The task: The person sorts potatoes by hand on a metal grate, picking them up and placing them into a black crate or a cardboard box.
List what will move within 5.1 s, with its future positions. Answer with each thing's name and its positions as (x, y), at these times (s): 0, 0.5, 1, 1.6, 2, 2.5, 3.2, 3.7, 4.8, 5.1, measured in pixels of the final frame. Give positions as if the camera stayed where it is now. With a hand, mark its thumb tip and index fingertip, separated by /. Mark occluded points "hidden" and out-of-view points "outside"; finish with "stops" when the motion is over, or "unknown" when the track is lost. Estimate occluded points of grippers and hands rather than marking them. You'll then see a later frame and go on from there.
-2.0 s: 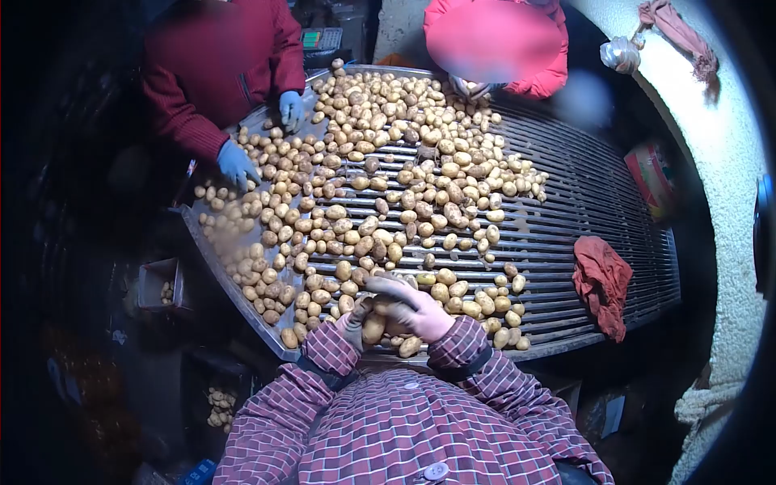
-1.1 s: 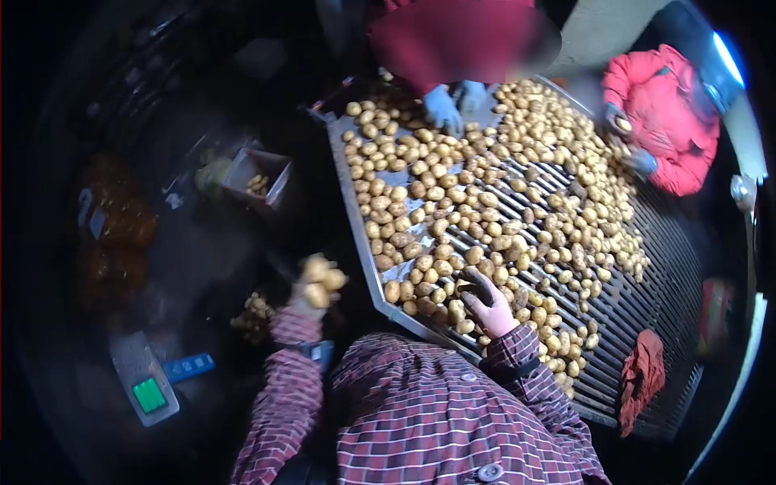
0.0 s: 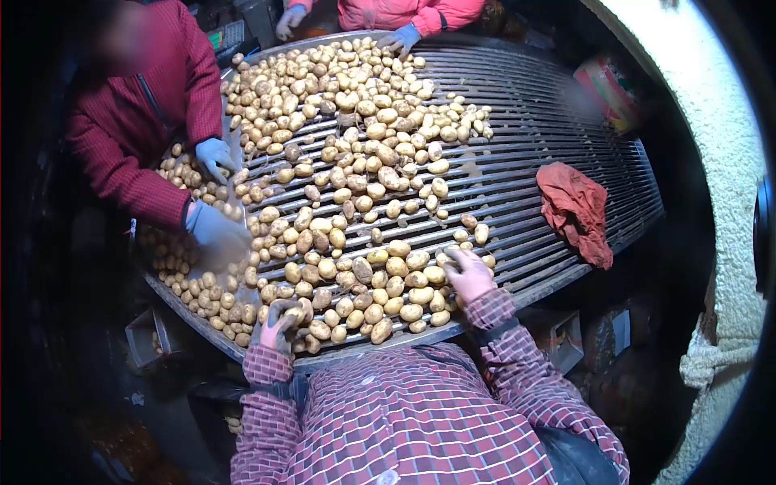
small handful of potatoes: (297, 313) (276, 308) (276, 284) (312, 311) (272, 347) (219, 435) hidden hidden hidden hidden
oval yellow potato: hidden hidden (441, 242) (399, 232) (369, 261) hidden hidden hidden hidden hidden
few yellow potatoes: hidden hidden hidden hidden hidden hidden hidden hidden (292, 302) (271, 339)
left hand: (297, 318)/(295, 306) (286, 305)/(279, 300) (279, 287)/(276, 266) (324, 324)/(313, 305) (275, 348)/(266, 335) (218, 436)/(218, 432) (348, 314)/(348, 302) (300, 267)/(295, 253) (267, 299)/(298, 286) (266, 328)/(275, 317)
right hand: (445, 269)/(449, 253) (389, 272)/(394, 265) (438, 232)/(430, 228) (392, 247)/(392, 222) (359, 239)/(351, 237) (254, 353)/(239, 331) (393, 271)/(385, 248) (334, 296)/(327, 287) (295, 300)/(290, 277) (295, 268)/(296, 247)

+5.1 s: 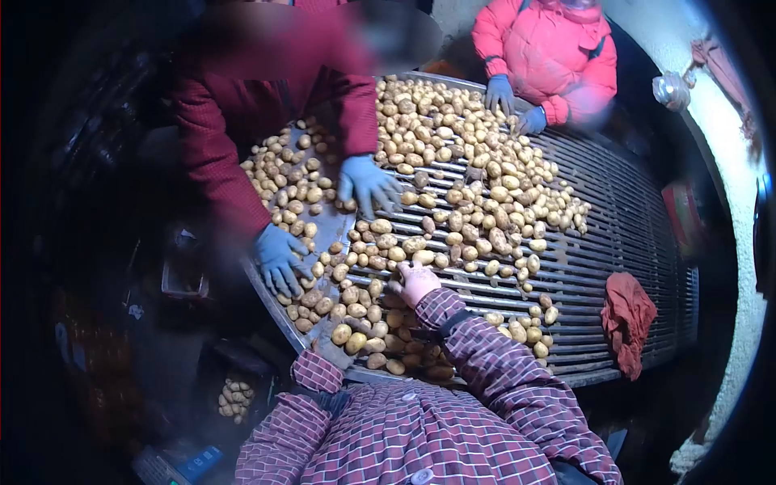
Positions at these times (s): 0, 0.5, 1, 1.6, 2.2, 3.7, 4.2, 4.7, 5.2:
handful of large brownish potatoes: hidden hidden hidden hidden hidden (367, 335) (378, 322) (363, 309) (351, 319)
left hand: (350, 327)/(360, 321) (338, 317)/(352, 298) (318, 302)/(338, 297) (193, 284)/(203, 276) (402, 348)/(405, 334) (344, 322)/(363, 314) (355, 298)/(388, 298) (344, 286)/(375, 292) (333, 303)/(360, 300)
right hand: (394, 285)/(401, 267) (370, 272)/(377, 258) (322, 313)/(323, 289) (467, 314)/(474, 304) (436, 322)/(446, 306) (459, 245)/(467, 238) (481, 274)/(484, 260) (415, 241)/(416, 221) (407, 235)/(414, 214)

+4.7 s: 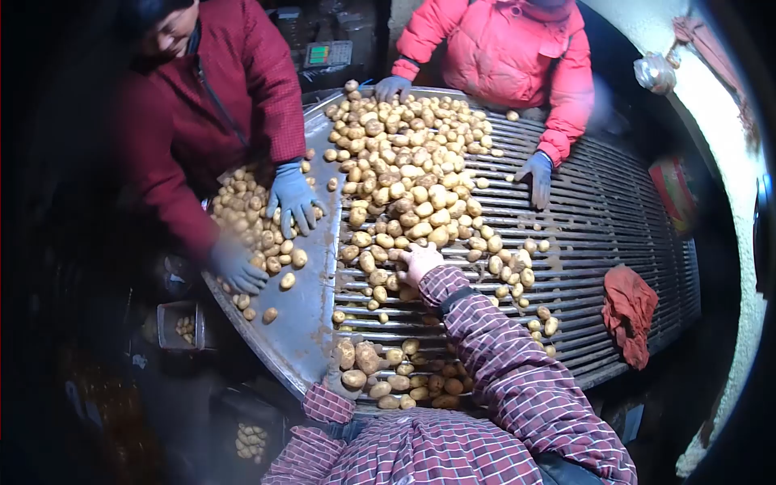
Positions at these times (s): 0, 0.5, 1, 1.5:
handful of large brownish potatoes: (356, 361) (346, 372) (291, 387) (229, 396)
left hand: (333, 342)/(366, 341) (325, 361)/(352, 351) (272, 380)/(290, 373) (205, 389)/(210, 371)
right hand: (401, 277)/(399, 255) (392, 271)/(396, 248) (348, 291)/(347, 275) (207, 384)/(193, 351)

